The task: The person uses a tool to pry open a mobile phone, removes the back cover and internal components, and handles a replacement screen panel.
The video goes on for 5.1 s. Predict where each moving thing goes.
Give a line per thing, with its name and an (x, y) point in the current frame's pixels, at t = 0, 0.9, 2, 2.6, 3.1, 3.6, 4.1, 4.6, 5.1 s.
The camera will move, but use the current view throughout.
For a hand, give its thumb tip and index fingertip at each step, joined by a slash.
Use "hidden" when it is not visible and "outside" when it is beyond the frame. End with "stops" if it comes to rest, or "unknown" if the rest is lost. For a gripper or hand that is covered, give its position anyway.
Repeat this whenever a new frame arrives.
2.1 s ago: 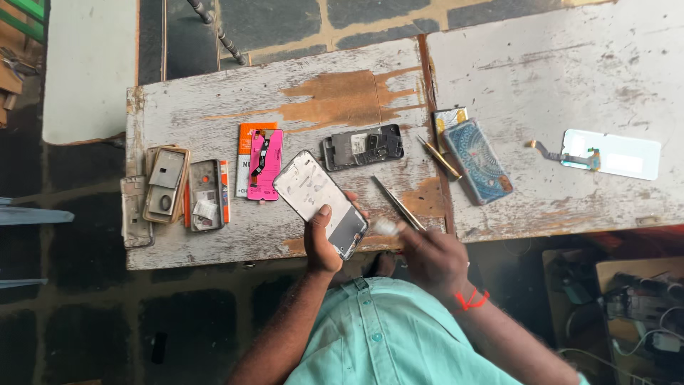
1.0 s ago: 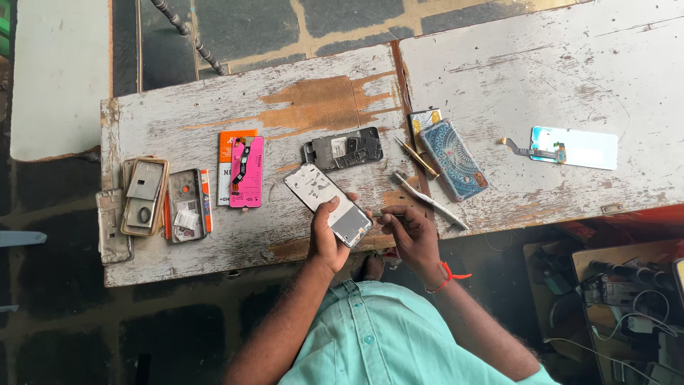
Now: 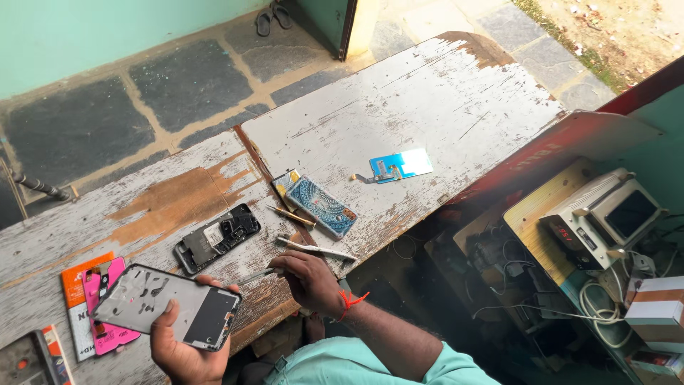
white and grey phone frame: (168, 306) (150, 331) (224, 310) (232, 310) (222, 313) stops
steel tweezers: (274, 272) (234, 302) (296, 307) (294, 314) (296, 331) (295, 316) (296, 336) (302, 318) (298, 318)
left hand: (170, 303)/(186, 272) (167, 328)/(196, 308) (245, 309)/(236, 298) (254, 317)/(255, 322) (240, 312)/(242, 303) (238, 313)/(236, 299) (234, 312)/(231, 298) (238, 311)/(238, 297) (240, 311)/(245, 302)
right hand: (288, 273)/(274, 266) (266, 315)/(248, 282) (278, 308)/(272, 297) (276, 318)/(272, 305) (281, 323)/(267, 314) (274, 317)/(270, 307) (280, 323)/(266, 315) (276, 311)/(271, 303) (275, 320)/(275, 312)

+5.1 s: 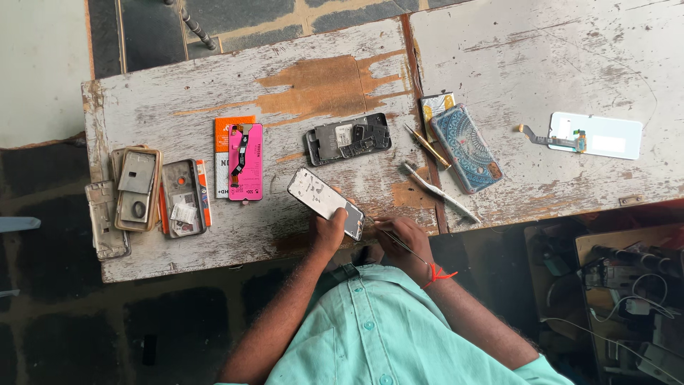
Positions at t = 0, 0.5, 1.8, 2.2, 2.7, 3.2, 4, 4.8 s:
white and grey phone frame: (326, 203) (326, 201) (322, 196) (320, 199) (319, 198) (302, 212) (306, 212) (334, 252)
steel tweezers: (403, 245) (408, 244) (363, 194) (363, 186) (379, 184) (374, 191) stops
left hand: (344, 211)/(350, 205) (342, 205)/(347, 206) (336, 205)/(333, 204) (334, 204)/(330, 204) (333, 206)/(333, 205) (322, 217)/(314, 189) (328, 222)/(318, 188) (353, 240)/(343, 209)
right hand: (377, 235)/(380, 228) (383, 225)/(382, 211) (359, 212)/(365, 202) (361, 213)/(363, 203) (370, 211)/(374, 197) (396, 203)/(401, 196) (386, 214)/(372, 207) (373, 216)/(372, 212)

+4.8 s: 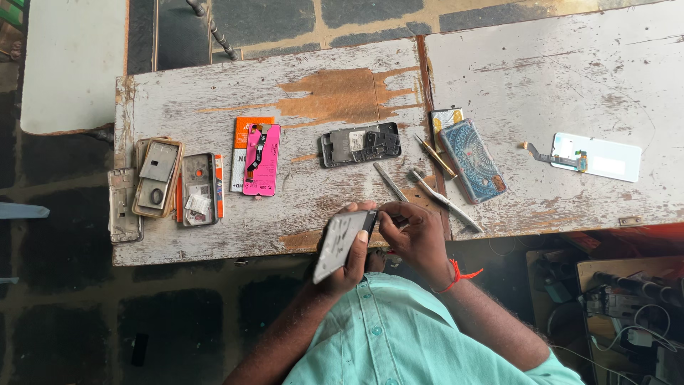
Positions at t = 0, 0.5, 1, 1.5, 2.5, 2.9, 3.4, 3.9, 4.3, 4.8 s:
white and grey phone frame: (343, 244) (337, 225) (318, 211) (333, 267) (342, 228) (332, 230) (341, 255) (359, 241) (359, 235) (358, 234)
steel tweezers: (392, 185) (392, 185) (392, 185) (392, 185) (386, 207) (384, 206) (425, 218) (406, 230) (414, 244) (413, 250)
left hand: (362, 234)/(354, 204) (360, 230)/(367, 210) (341, 218)/(331, 185) (331, 213)/(370, 216) (323, 192)/(359, 183) (307, 193)/(345, 177) (321, 206)/(361, 215) (343, 220)/(342, 200) (341, 215)/(341, 198) (340, 213)/(340, 196)
right hand: (381, 216)/(380, 213) (386, 224)/(383, 214) (393, 212)/(386, 209) (354, 210)/(346, 207) (393, 217)/(389, 205) (413, 202)/(396, 199) (406, 224)/(406, 216) (383, 234)/(382, 222) (394, 253)/(394, 244) (390, 255)/(389, 245)

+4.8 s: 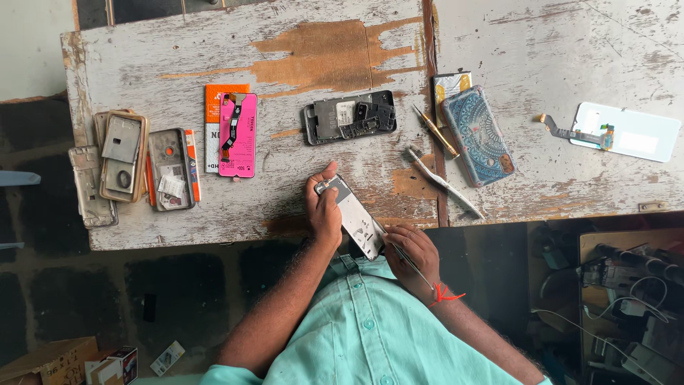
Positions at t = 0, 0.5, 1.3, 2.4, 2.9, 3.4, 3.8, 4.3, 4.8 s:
white and grey phone frame: (354, 217) (353, 217) (348, 220) (349, 221) (347, 228) (337, 244) (330, 238) stops
steel tweezers: (410, 264) (402, 257) (375, 231) (372, 228) (413, 180) (409, 248) (413, 258) (421, 231) (404, 232)
left hand: (334, 194)/(334, 174) (336, 194)/(334, 176) (336, 195)/(334, 176) (337, 194)/(333, 176) (325, 198)/(335, 176) (310, 188)/(355, 198) (325, 183)/(359, 213) (331, 184)/(362, 214) (331, 186)/(362, 215)
right hand: (388, 244)/(386, 235) (381, 241)/(379, 229) (361, 218)/(355, 203) (354, 211)/(352, 199) (399, 190)/(390, 193) (405, 233)/(394, 210) (404, 229)/(400, 214) (381, 219)/(380, 210) (376, 222)/(377, 213)

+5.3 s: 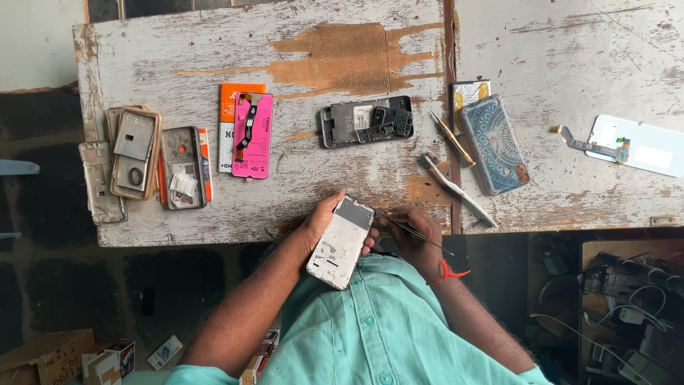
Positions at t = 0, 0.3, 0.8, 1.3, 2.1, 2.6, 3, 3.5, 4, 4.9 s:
steel tweezers: (417, 234) (414, 234) (417, 240) (415, 227) (412, 233) (424, 245) (418, 248) (422, 248) stops

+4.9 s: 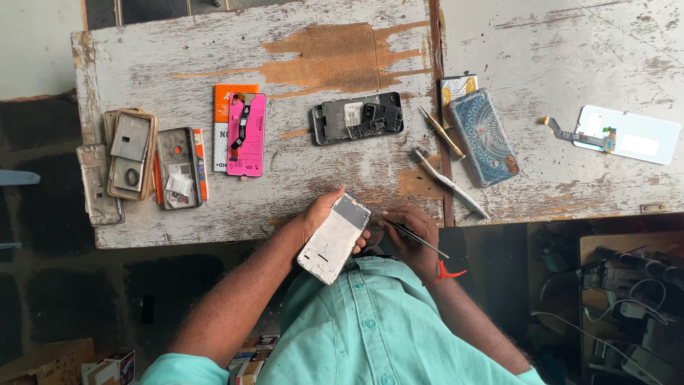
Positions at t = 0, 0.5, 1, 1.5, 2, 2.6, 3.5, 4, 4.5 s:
white and grey phone frame: (335, 238) (335, 238) (335, 240) (335, 239) (335, 239) (336, 238) (353, 250) (354, 256) (354, 255)
steel tweezers: (417, 238) (410, 234) (414, 230) (416, 229) (416, 230) (413, 232) (405, 191) (405, 189) (410, 186)
left hand: (342, 185)/(367, 218) (341, 185)/(368, 217) (340, 185)/(367, 217) (340, 185)/(368, 217) (340, 185)/(368, 217) (340, 185)/(367, 216) (350, 205)/(377, 228) (348, 207)/(376, 231) (343, 206)/(380, 234)
right hand: (382, 225)/(384, 214) (380, 222)/(385, 216) (381, 218)/(387, 216) (381, 215)/(388, 215) (382, 215)/(388, 216) (382, 217)/(388, 215) (385, 206)/(382, 205) stops

